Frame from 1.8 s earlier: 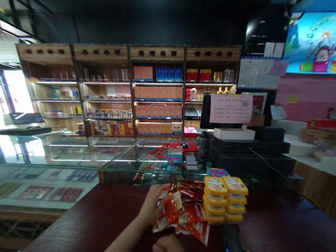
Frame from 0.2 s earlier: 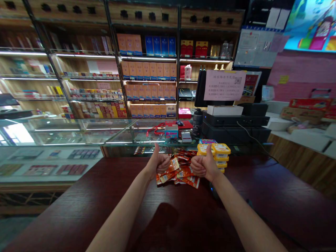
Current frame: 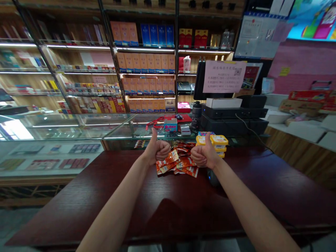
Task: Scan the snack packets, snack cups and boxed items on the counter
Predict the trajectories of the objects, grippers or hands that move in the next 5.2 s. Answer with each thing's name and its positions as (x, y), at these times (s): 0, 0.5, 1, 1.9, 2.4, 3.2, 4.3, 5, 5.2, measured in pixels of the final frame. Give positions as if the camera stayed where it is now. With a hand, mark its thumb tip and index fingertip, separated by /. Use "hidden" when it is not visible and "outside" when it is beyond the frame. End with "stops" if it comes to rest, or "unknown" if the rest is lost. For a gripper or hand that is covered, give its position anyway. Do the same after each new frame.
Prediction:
dark handheld barcode scanner: (213, 178) (213, 178) (213, 178) (211, 173) (195, 176) (188, 183) (194, 178) stops
orange snack packet: (170, 159) (170, 159) (170, 159) (172, 159) (161, 160) (159, 163) (133, 161) stops
left hand: (152, 129)/(160, 151) (167, 136)/(171, 158) (160, 159)/(161, 159) (169, 163)/(161, 157) (167, 164)/(163, 162) (167, 166)/(163, 164) (144, 165)/(142, 163) (162, 153)/(157, 156) (165, 153)/(157, 155)
right hand: (209, 134)/(203, 156) (220, 136)/(208, 163) (222, 181)/(222, 173) (206, 171)/(203, 169) (188, 175)/(190, 177) (181, 182)/(180, 181) (195, 177)/(188, 179) (194, 175)/(186, 176) (194, 175)/(186, 175)

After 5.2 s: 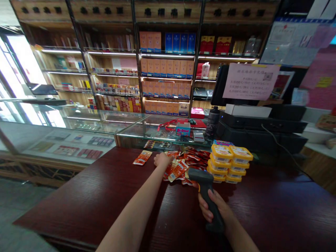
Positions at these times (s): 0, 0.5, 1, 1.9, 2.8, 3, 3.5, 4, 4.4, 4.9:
dark handheld barcode scanner: (206, 190) (209, 190) (208, 194) (210, 193) (209, 194) (209, 194) (210, 193) (212, 195) stops
orange snack packet: (172, 155) (169, 154) (169, 158) (154, 156) (149, 159) stops
orange snack packet: hidden hidden hidden (165, 170) (165, 170) (165, 170) (166, 170) (174, 160) (176, 161) (170, 156)
left hand: (174, 157)/(166, 158) (171, 157)/(166, 158) (172, 164)/(168, 163) (151, 157)/(151, 154) (156, 162)/(157, 160) (167, 168)/(160, 165) (169, 171)/(163, 169) (177, 166)/(173, 164) (177, 167)/(175, 164) (169, 159)/(168, 158)
right hand: (208, 190)/(197, 188) (210, 191)/(200, 189) (203, 195)/(200, 193) (205, 196)/(203, 191) (206, 196)/(203, 192) (206, 195)/(202, 190) (207, 194)/(201, 187) (210, 200)/(203, 194) (210, 201)/(204, 196) (210, 200)/(203, 190)

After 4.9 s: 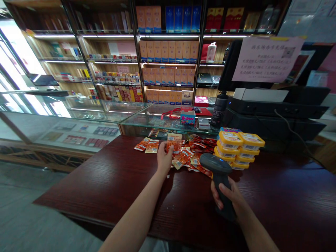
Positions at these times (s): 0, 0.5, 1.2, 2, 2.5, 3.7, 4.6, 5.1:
orange snack packet: (174, 143) (145, 142) (148, 142) (146, 143) (146, 143) (146, 143) hidden hidden
orange snack packet: hidden hidden hidden (173, 143) (173, 145) (173, 146) (153, 143) (153, 143)
left hand: (173, 146)/(172, 145) (144, 144)/(139, 138) (156, 145)/(156, 142) (172, 144)/(168, 142) (167, 140)/(166, 141) (164, 141)/(164, 145) (159, 150)/(160, 147) (169, 152)/(166, 153)
right hand: (218, 184)/(209, 175) (214, 184)/(206, 175) (214, 183)/(208, 171) (214, 183)/(206, 174) (214, 186)/(207, 175) (216, 191)/(208, 180) (216, 189)/(210, 177) (216, 189)/(209, 178)

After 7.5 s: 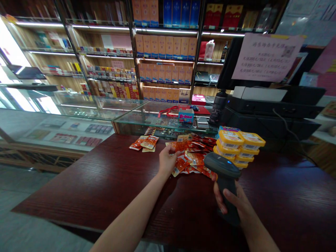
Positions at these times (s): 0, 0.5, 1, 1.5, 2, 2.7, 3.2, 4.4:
orange snack packet: (178, 146) (180, 141) (159, 147) (157, 142) stops
orange snack packet: hidden hidden (176, 147) (176, 147) (175, 147) (174, 141) (186, 152) (142, 139)
left hand: (178, 152)/(176, 154) (176, 149)/(175, 149) (158, 146)/(157, 143) (164, 148)/(165, 148) (172, 149)/(174, 151) (173, 144)/(169, 136) (185, 155)/(185, 141) (146, 142)/(143, 135)

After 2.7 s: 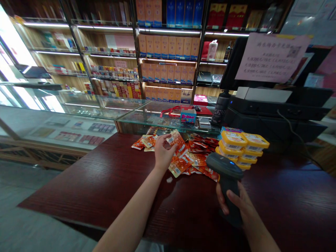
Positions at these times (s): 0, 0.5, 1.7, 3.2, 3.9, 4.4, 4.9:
dark handheld barcode scanner: (228, 182) (227, 181) (227, 183) (227, 182) (222, 185) stops
orange snack packet: (176, 141) (188, 152) (144, 138) (147, 140) hidden hidden hidden
orange snack packet: (180, 166) (180, 166) (180, 166) (183, 152) (169, 145) (172, 148) (143, 140)
left hand: (176, 144)/(171, 136) (186, 155)/(187, 141) (148, 142)/(145, 134) (183, 154)/(180, 153) (168, 143)/(166, 141) (171, 144)/(168, 143) (142, 142)/(140, 139)
right hand: (226, 191)/(217, 179) (223, 186)/(214, 178) (223, 189)/(216, 179) (224, 188)/(218, 185) (217, 193)/(211, 184) (219, 191)/(211, 179) (218, 191)/(211, 181)

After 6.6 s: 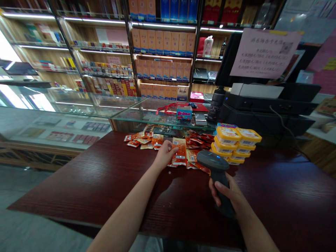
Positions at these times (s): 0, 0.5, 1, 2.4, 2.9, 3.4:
orange snack packet: (179, 151) (182, 149) (180, 143) (141, 139) stops
orange snack packet: (168, 162) (168, 162) (168, 162) (168, 162) (170, 158) (175, 142)
left hand: (178, 148)/(173, 149) (182, 154)/(176, 149) (180, 151)/(175, 146) (156, 144)/(157, 143) (176, 160)/(168, 155) (175, 149)/(171, 147)

